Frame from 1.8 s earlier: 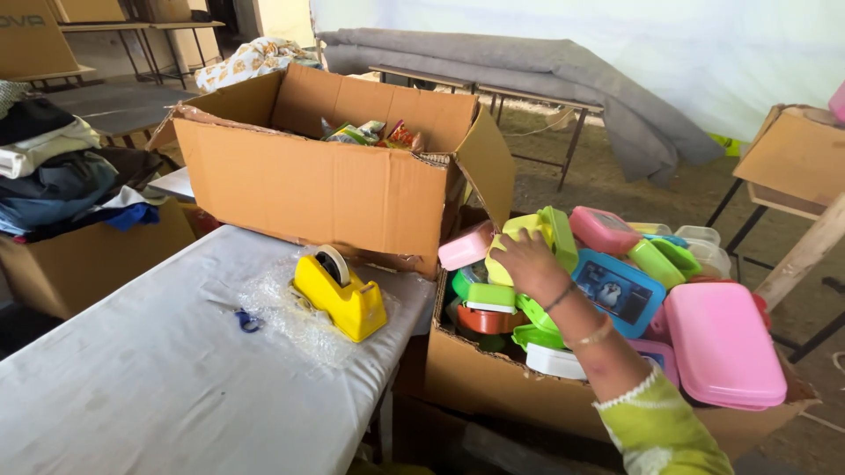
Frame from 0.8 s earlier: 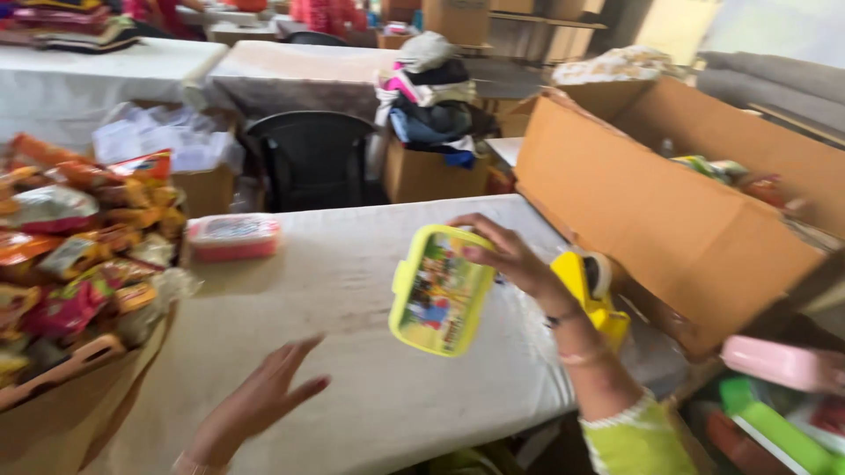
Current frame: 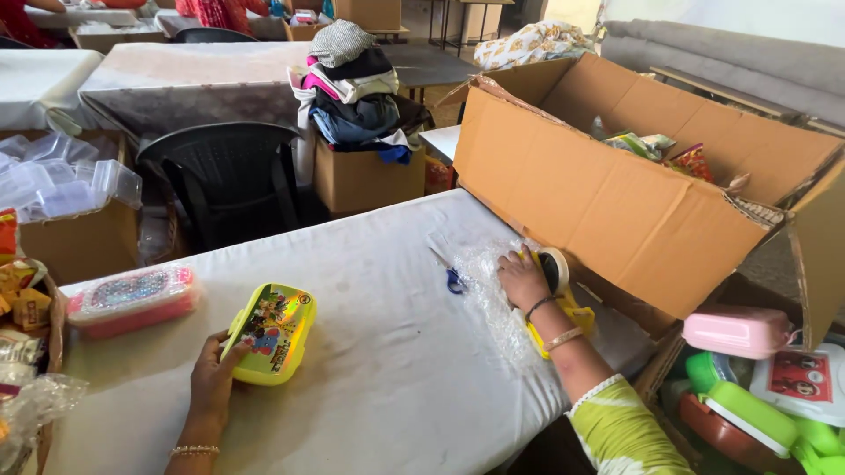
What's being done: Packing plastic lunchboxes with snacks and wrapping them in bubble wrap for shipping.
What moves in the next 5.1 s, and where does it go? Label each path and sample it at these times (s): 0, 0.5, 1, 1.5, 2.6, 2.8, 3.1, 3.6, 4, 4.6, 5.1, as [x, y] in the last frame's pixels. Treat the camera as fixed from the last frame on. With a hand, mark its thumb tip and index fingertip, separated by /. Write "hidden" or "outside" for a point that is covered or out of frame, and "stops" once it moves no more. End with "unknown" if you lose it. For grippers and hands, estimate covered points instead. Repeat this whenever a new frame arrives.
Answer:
yellow lunchbox with cartoon lid: [271, 334] [268, 334] [287, 332] [271, 353] [226, 376] [232, 373] [255, 338] [249, 342] [240, 314] [272, 374] [274, 373]
white wiping cloth: [518, 261] [485, 242] [209, 369] [239, 300] [274, 367] [277, 368] [294, 362] [289, 364] [305, 365] [282, 276] [271, 308]
left hand: [245, 342]/[240, 332] [246, 340]/[240, 333] [254, 345]/[240, 336] [260, 351]/[245, 333] [232, 345]/[172, 328] [236, 352]/[187, 321] [269, 357]/[225, 312] [244, 355]/[220, 317] [170, 349]/[178, 347] [187, 348]/[210, 334] [195, 352]/[215, 359]
right hand: [508, 282]/[504, 274] [502, 220]/[504, 224] [239, 347]/[231, 336] [266, 306]/[251, 288] [252, 322]/[238, 324] [251, 323]/[229, 335] [275, 301]/[253, 304] [265, 311]/[259, 284] [296, 282]/[261, 295] [300, 275]/[287, 273] [282, 336]/[272, 316]

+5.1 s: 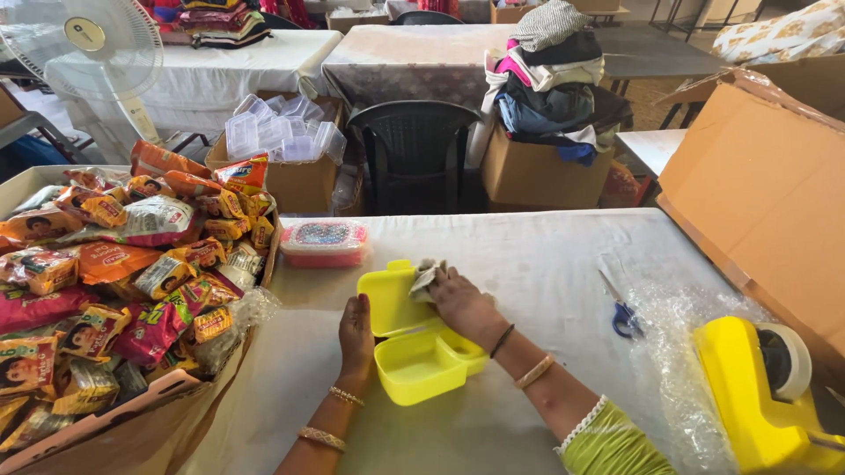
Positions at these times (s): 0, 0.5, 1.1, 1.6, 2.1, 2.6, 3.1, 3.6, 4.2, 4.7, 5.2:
yellow lunchbox with cartoon lid: [416, 336] [396, 320] [397, 322] [383, 316] [391, 314] [421, 333] [421, 336] [415, 325] [434, 294] [437, 298] [428, 296]
white wiping cloth: [428, 277] [382, 304] [390, 339] [431, 328] [437, 335] [397, 272] [459, 281] [574, 326] stops
left hand: [362, 296]/[373, 307] [344, 293]/[358, 291] [341, 291]/[352, 292] [331, 289]/[340, 294] [339, 291]/[347, 294] [377, 302]/[388, 302] [376, 300]/[386, 295] [380, 313]/[360, 296] [416, 326]/[391, 290] [421, 327]/[399, 292] [373, 304]/[368, 291]
right hand: [430, 306]/[426, 285] [410, 328]/[397, 316] [395, 315]/[409, 319] [412, 369]/[428, 343] [376, 410]/[378, 382] [405, 309]/[402, 295] [465, 275]/[460, 266] [514, 279]/[534, 277] [460, 259]/[466, 253] [436, 302]/[441, 296] [437, 319]/[450, 291]

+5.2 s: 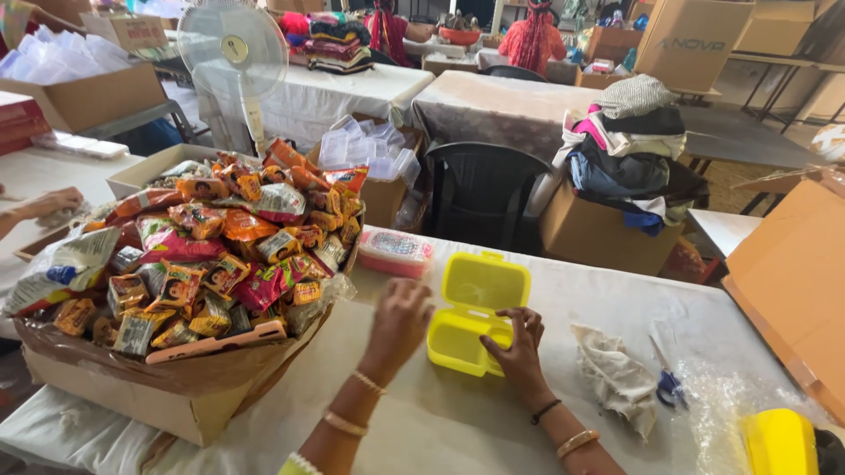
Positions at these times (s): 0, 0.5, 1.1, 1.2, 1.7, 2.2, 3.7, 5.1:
white wiping cloth: [617, 377] [617, 377] [617, 377] [617, 377] [617, 377] [617, 377] [580, 347] [586, 360]
pink and green snack packet: [268, 284] [267, 277] [279, 241] [284, 238] [421, 285] [474, 327] [458, 325] [460, 346]
left hand: [429, 307]/[427, 295] [261, 291]/[265, 268] [243, 244]/[236, 231] [245, 240]/[238, 225] [381, 275]/[378, 267] [445, 336]/[450, 324] [433, 324]/[433, 301] [440, 347]/[448, 331]
right hand: [482, 338]/[499, 314] [482, 339]/[497, 315] [484, 338]/[499, 315] [483, 338]/[499, 316] [499, 326]/[507, 312] [503, 320]/[505, 313] [556, 313]/[562, 308] [477, 365]/[472, 331]

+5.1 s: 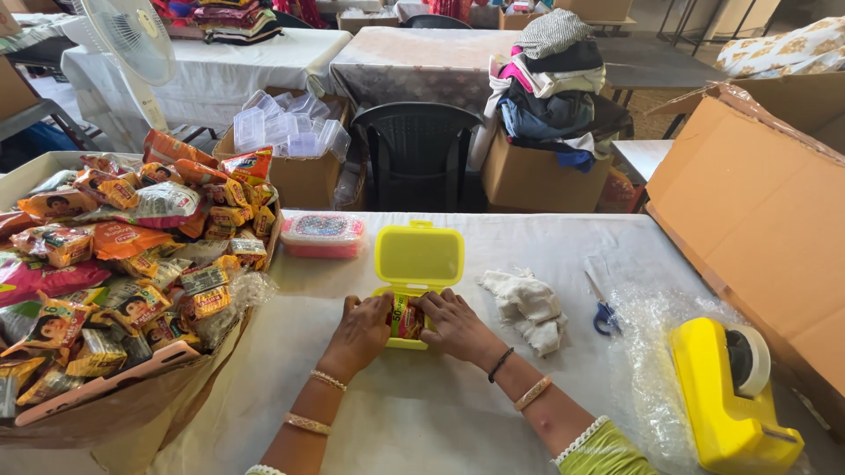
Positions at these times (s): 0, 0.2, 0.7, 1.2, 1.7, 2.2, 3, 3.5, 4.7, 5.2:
yellow lunchbox with cartoon lid: [417, 286] [417, 286] [417, 286] [417, 286] [425, 284] [430, 285] [424, 280] [426, 274] [432, 278] [432, 280]
small orange biscuit packet: [53, 327] [53, 327] [53, 327] [53, 327] [53, 327] [42, 309] [285, 291] [454, 293] [462, 313] [457, 312]
left hand: [384, 323]/[390, 305] [380, 319]/[382, 307] [385, 331]/[377, 328] [384, 328]/[376, 319] [324, 316]/[319, 312] [72, 283]/[65, 281] [289, 297]/[286, 279] [467, 295]/[455, 288] [463, 324]/[463, 320] [454, 333]/[455, 325]
right hand: [423, 333]/[414, 301] [424, 332]/[414, 301] [424, 334]/[413, 301] [422, 329]/[417, 304] [456, 290]/[465, 267] [459, 290]/[463, 269] [463, 278]/[456, 270] [471, 270]/[453, 271] [460, 300]/[456, 281] [460, 309]/[454, 286]

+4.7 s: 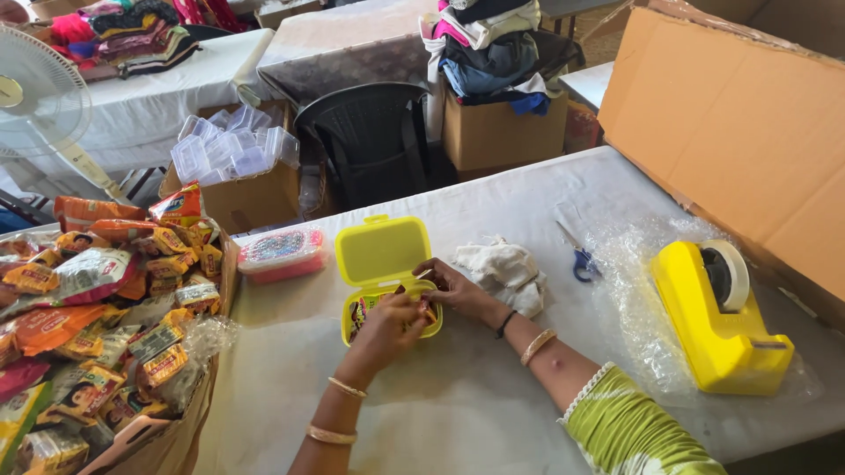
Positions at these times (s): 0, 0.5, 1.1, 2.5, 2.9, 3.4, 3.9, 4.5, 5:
yellow lunchbox with cartoon lid: [387, 280] [387, 283] [385, 283] [388, 283] [390, 282] [389, 282] [389, 278] [398, 310] [404, 310]
white wiping cloth: [503, 274] [503, 274] [503, 274] [503, 274] [503, 274] [503, 274] [503, 274] [503, 274] [485, 248]
left hand: [424, 323]/[424, 318] [417, 334]/[416, 326] [426, 337]/[424, 322] [424, 330]/[423, 323] [387, 307]/[388, 300] [376, 324]/[368, 305] [337, 280]/[327, 272] [366, 309]/[350, 283] [378, 309]/[357, 284]
right hand: [421, 296]/[414, 276] [421, 306]/[413, 281] [426, 307]/[424, 297] [425, 301]/[425, 292] [422, 314]/[420, 292] [422, 311]/[418, 289] [419, 293]/[419, 257] [425, 277]/[429, 283] [488, 246]/[489, 228]

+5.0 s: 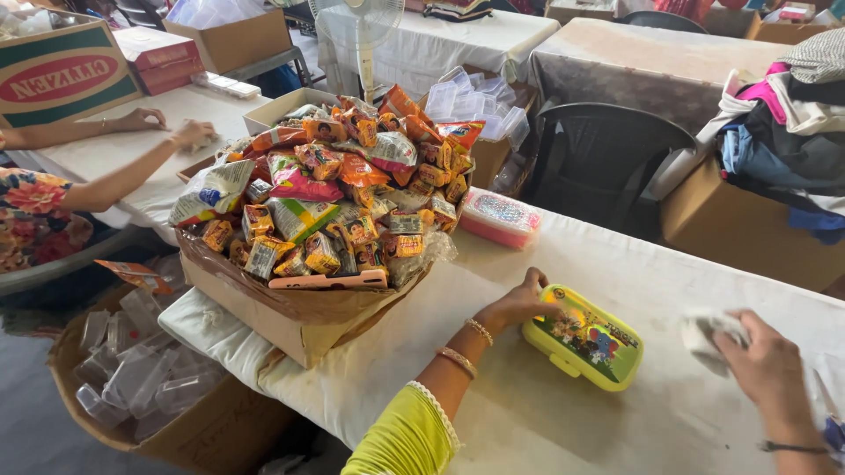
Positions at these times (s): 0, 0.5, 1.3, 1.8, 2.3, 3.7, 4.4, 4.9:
yellow lunchbox with cartoon lid: [582, 336] [576, 334] [562, 311] [564, 316] [585, 326] [596, 329] [622, 345] [599, 328]
white wiping cloth: [710, 338] [600, 326] [670, 346] [670, 346] [670, 346] [710, 324] [597, 305] [654, 343]
left hand: [562, 320]/[548, 285] [579, 310]/[577, 284] [539, 295]/[542, 272] [536, 291]/[537, 280] [573, 337]/[583, 296] [565, 338]/[581, 309] [574, 349]/[596, 343] [563, 341]/[578, 311]
right hand: [714, 338]/[724, 321] [593, 333]/[600, 294] [569, 346]/[573, 308] [578, 352]/[586, 310] [594, 355]/[607, 308] [686, 333]/[691, 319] [608, 332]/[604, 307] [665, 321]/[664, 336]

